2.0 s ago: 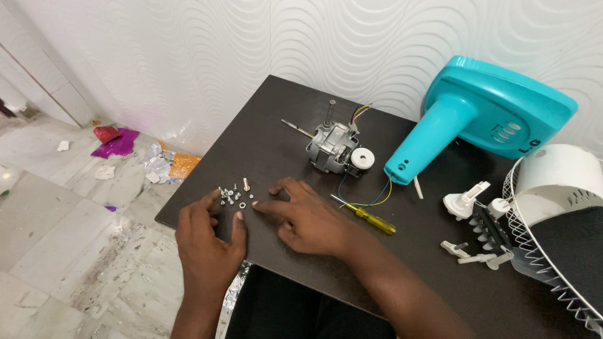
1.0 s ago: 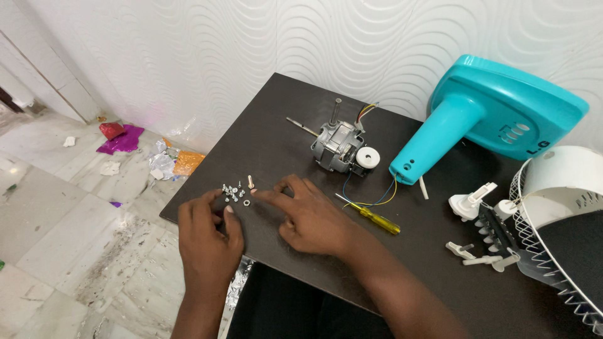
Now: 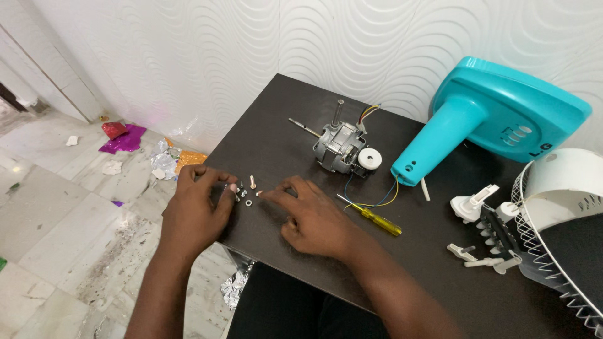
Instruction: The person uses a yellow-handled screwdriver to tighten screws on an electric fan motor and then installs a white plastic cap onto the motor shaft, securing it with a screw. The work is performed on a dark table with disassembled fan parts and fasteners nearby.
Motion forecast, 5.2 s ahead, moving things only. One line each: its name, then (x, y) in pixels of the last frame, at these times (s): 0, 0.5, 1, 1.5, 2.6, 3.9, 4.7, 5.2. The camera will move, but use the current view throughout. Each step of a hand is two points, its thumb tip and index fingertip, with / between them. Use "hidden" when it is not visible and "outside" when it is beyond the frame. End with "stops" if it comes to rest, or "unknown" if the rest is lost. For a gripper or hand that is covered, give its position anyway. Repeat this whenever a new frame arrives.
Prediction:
small silver screw: hidden hidden hidden (240, 186) (307, 170) (382, 139) (378, 148) (371, 161)
left hand: (233, 190)/(230, 181) (238, 195)/(231, 182) (239, 193)/(232, 184) (237, 191)/(234, 185) (304, 176)/(299, 168) (376, 144)/(373, 135) (381, 178)/(367, 132) (369, 177)/(343, 109)
right hand: (290, 225)/(263, 195) (291, 225)/(263, 198) (291, 225)/(262, 198) (293, 224)/(263, 196) (308, 179)/(311, 169) (386, 143)/(391, 137) (383, 151)/(384, 144) (377, 163)/(376, 154)

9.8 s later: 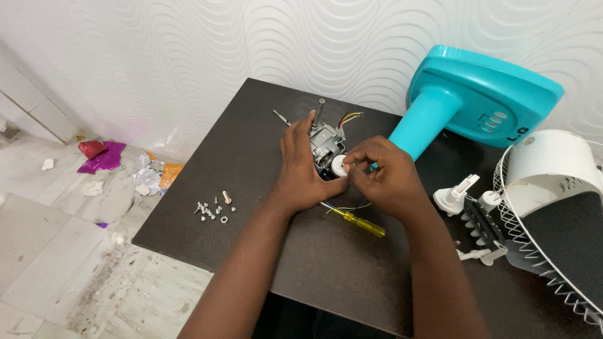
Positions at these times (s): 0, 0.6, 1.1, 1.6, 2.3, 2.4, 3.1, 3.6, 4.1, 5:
metal fan motor with white cap: (324, 147) (324, 146) (322, 144) (313, 123) (308, 121) (305, 121) (307, 123) stops
yellow-handled screwdriver: (356, 219) (356, 219) (356, 219) (356, 219) (356, 219) (356, 219) (346, 174) (358, 171) (349, 179) (368, 161)
small silver screw: (343, 165) (342, 164) (328, 145) stops
left hand: (344, 177)/(310, 112) (346, 181)/(310, 113) (349, 176)/(306, 109) (336, 156)/(297, 92) (332, 151)/(292, 94) (331, 148)/(285, 93) (324, 151)/(296, 94) (327, 154)/(300, 95) (327, 151)/(300, 95) (324, 149)/(310, 99)
right hand: (348, 170)/(348, 163) (342, 169)/(347, 165) (349, 152)/(355, 156) (330, 209)/(343, 199) (332, 176)/(343, 171) (328, 189)/(344, 171) (333, 172)/(345, 168) (350, 145)/(351, 146) (351, 162)/(347, 154) (351, 157)/(355, 151)

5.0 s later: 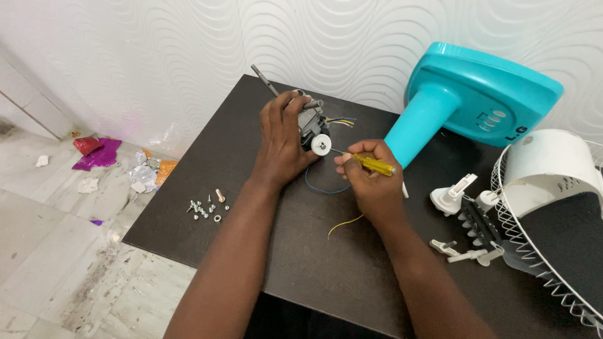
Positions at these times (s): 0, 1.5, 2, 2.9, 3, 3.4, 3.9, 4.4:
right hand: (347, 157)/(352, 151) (336, 158)/(346, 152) (338, 152)/(350, 160) (349, 159)/(356, 147) (352, 157)/(358, 148) (350, 157)/(358, 148) (352, 148)/(368, 166) (351, 160)/(360, 155)

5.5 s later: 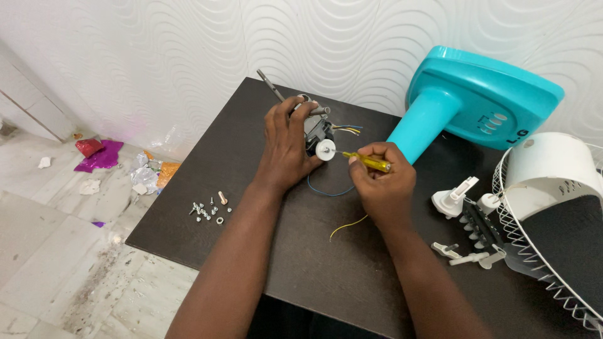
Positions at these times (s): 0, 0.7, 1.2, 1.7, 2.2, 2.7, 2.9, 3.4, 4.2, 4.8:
yellow-handled screwdriver: (363, 159) (360, 158) (363, 162) (361, 159) (359, 158) (366, 162) (361, 164) (363, 162) (363, 150) (336, 164)
right hand: (352, 157)/(361, 153) (350, 158)/(357, 152) (354, 151)/(372, 182) (352, 161)/(360, 154) (350, 161)/(358, 154) (358, 155)/(369, 163) (353, 158)/(360, 157) (350, 151)/(363, 148) (356, 149)/(367, 164) (336, 166)/(340, 140)

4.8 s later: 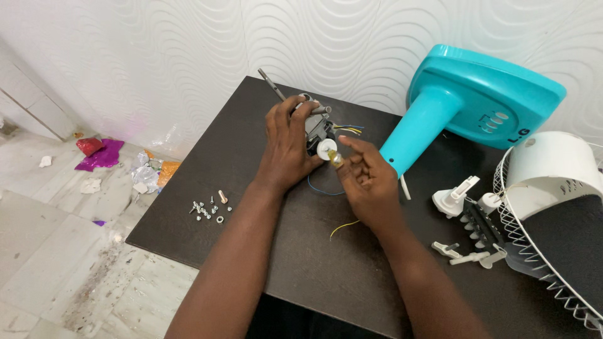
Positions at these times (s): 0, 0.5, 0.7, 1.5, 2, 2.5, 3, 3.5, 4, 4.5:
yellow-handled screwdriver: (337, 162) (305, 218) (298, 217) (367, 151) (362, 153) (366, 163) (364, 163) (360, 161) (360, 159) (360, 155)
right hand: (336, 164)/(341, 139) (321, 201)/(308, 190) (312, 216)/(299, 206) (352, 157)/(362, 143) (348, 159)/(356, 145) (349, 147)/(370, 181) (353, 157)/(356, 146) (348, 161)/(356, 150) stops

